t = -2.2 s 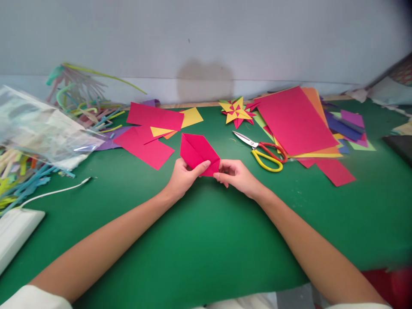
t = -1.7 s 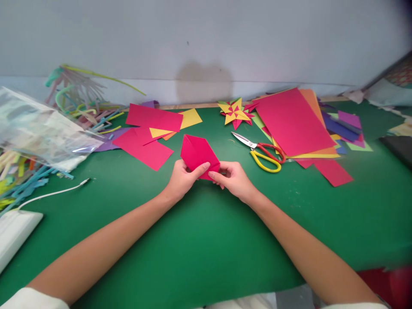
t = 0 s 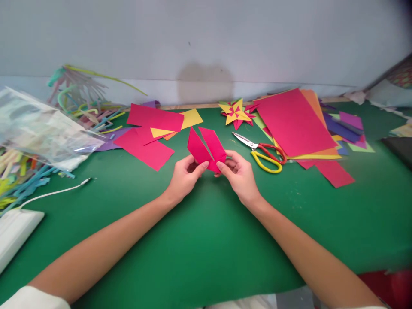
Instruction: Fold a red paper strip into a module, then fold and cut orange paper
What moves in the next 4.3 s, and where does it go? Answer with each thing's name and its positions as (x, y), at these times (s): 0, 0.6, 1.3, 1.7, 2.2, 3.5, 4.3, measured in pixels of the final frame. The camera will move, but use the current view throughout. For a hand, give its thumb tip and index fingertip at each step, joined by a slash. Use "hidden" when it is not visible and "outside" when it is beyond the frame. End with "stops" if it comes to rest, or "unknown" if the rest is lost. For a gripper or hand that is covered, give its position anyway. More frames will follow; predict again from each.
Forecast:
folded red paper module: (207, 150) (214, 152) (212, 156) (215, 144) (189, 169) (201, 157) (209, 145)
left hand: (211, 162)/(206, 166) (205, 160)/(194, 140) (204, 172)/(213, 173) (212, 161)/(210, 160) (206, 162)/(203, 167) (214, 165)/(213, 157) (210, 161)/(209, 163)
right hand: (216, 163)/(217, 155) (228, 157)/(226, 146) (220, 161)/(219, 159) (226, 155)/(227, 155) (213, 170)/(209, 160) (215, 166)/(212, 160) (221, 157)/(215, 163)

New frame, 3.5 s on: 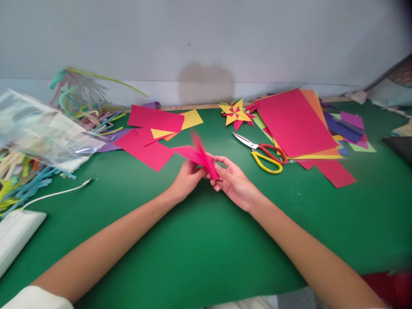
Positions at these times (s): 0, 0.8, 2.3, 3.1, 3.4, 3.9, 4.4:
folded red paper module: (201, 158) (209, 146) (213, 152) (213, 162) (211, 169) (209, 168) (216, 155)
left hand: (214, 166)/(213, 157) (211, 161)/(209, 163) (204, 155)/(201, 157) (205, 174)/(219, 177) (206, 176)/(214, 179) (212, 170)/(219, 147) (215, 164)/(212, 168)
right hand: (215, 166)/(212, 160) (221, 158)/(215, 164) (215, 167)/(215, 165) (218, 163)/(217, 160) (213, 169)/(212, 166) (209, 174)/(210, 171) (217, 164)/(219, 160)

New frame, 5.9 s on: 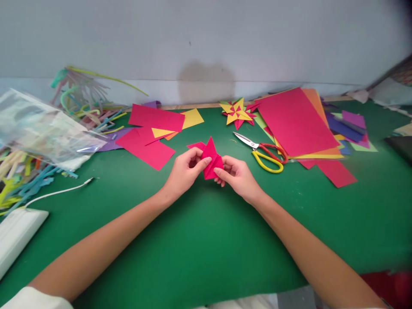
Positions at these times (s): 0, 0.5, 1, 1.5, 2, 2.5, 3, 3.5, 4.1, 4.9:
folded red paper module: (211, 159) (211, 160) (218, 153) (220, 153) (216, 151) (208, 150) (219, 158) (225, 152) (208, 152) (214, 152)
left hand: (212, 159)/(205, 163) (210, 160)/(206, 163) (206, 159)/(208, 167) (217, 167)/(215, 177) (217, 167)/(212, 168) (209, 163)/(206, 168) (206, 167)/(215, 161) (217, 173)/(222, 153) (210, 163)/(208, 166) (218, 171)/(216, 157)
right hand: (213, 169)/(214, 170) (210, 172)/(210, 170) (217, 163)/(218, 165) (220, 162)/(220, 163) (217, 162)/(215, 164) (215, 165)/(214, 168) (213, 168)/(212, 172) (219, 162)/(218, 164) (214, 166)/(214, 167) (223, 159)/(226, 159)

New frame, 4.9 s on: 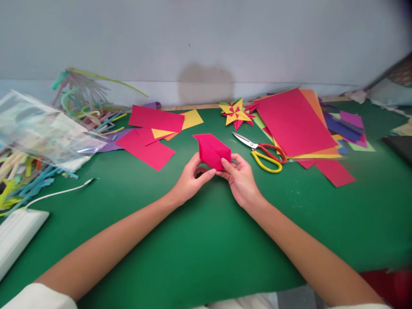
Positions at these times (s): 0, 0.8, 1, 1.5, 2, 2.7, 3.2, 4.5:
folded red paper module: (214, 152) (204, 150) (211, 148) (206, 149) (206, 151) (205, 150) (206, 151) (203, 157)
left hand: (217, 171)/(215, 158) (212, 163)/(206, 171) (209, 160)/(205, 168) (211, 162)/(208, 167) (212, 162)/(208, 167) (208, 160)/(203, 170) (202, 154)/(200, 162) (207, 163)/(201, 163)
right hand: (223, 159)/(226, 159) (215, 164)/(212, 166) (210, 171)/(209, 168) (215, 165)/(218, 159) (216, 164)/(216, 164) (215, 164)/(215, 164) (216, 166)/(215, 163) (211, 169)/(212, 169)

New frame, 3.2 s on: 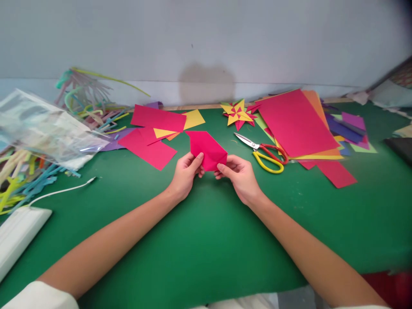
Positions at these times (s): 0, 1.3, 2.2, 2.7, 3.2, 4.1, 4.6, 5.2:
folded red paper module: (207, 151) (204, 156) (208, 152) (207, 168) (205, 174) (210, 160) (213, 157) (221, 157)
left hand: (204, 153)/(202, 162) (208, 163)/(203, 163) (205, 157)/(199, 154) (200, 174)/(209, 167) (204, 183)/(216, 177) (211, 159)/(208, 157) (210, 157)/(200, 168) (210, 162)/(208, 175)
right hand: (217, 166)/(217, 163) (213, 169)/(214, 168) (219, 162)/(220, 164) (216, 167)/(214, 167) (217, 170)/(214, 171) (212, 172)/(212, 166) (211, 173)/(212, 165) (220, 162)/(217, 162)

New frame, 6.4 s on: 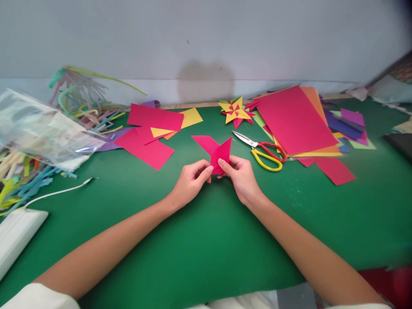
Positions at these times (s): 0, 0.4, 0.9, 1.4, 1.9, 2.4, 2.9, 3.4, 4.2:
left hand: (214, 167)/(213, 177) (215, 168)/(212, 179) (211, 165)/(208, 174) (210, 163)/(206, 174) (207, 160)/(206, 166) (211, 162)/(208, 170) (211, 161)/(207, 166) (211, 161)/(207, 172) (218, 169)/(208, 179)

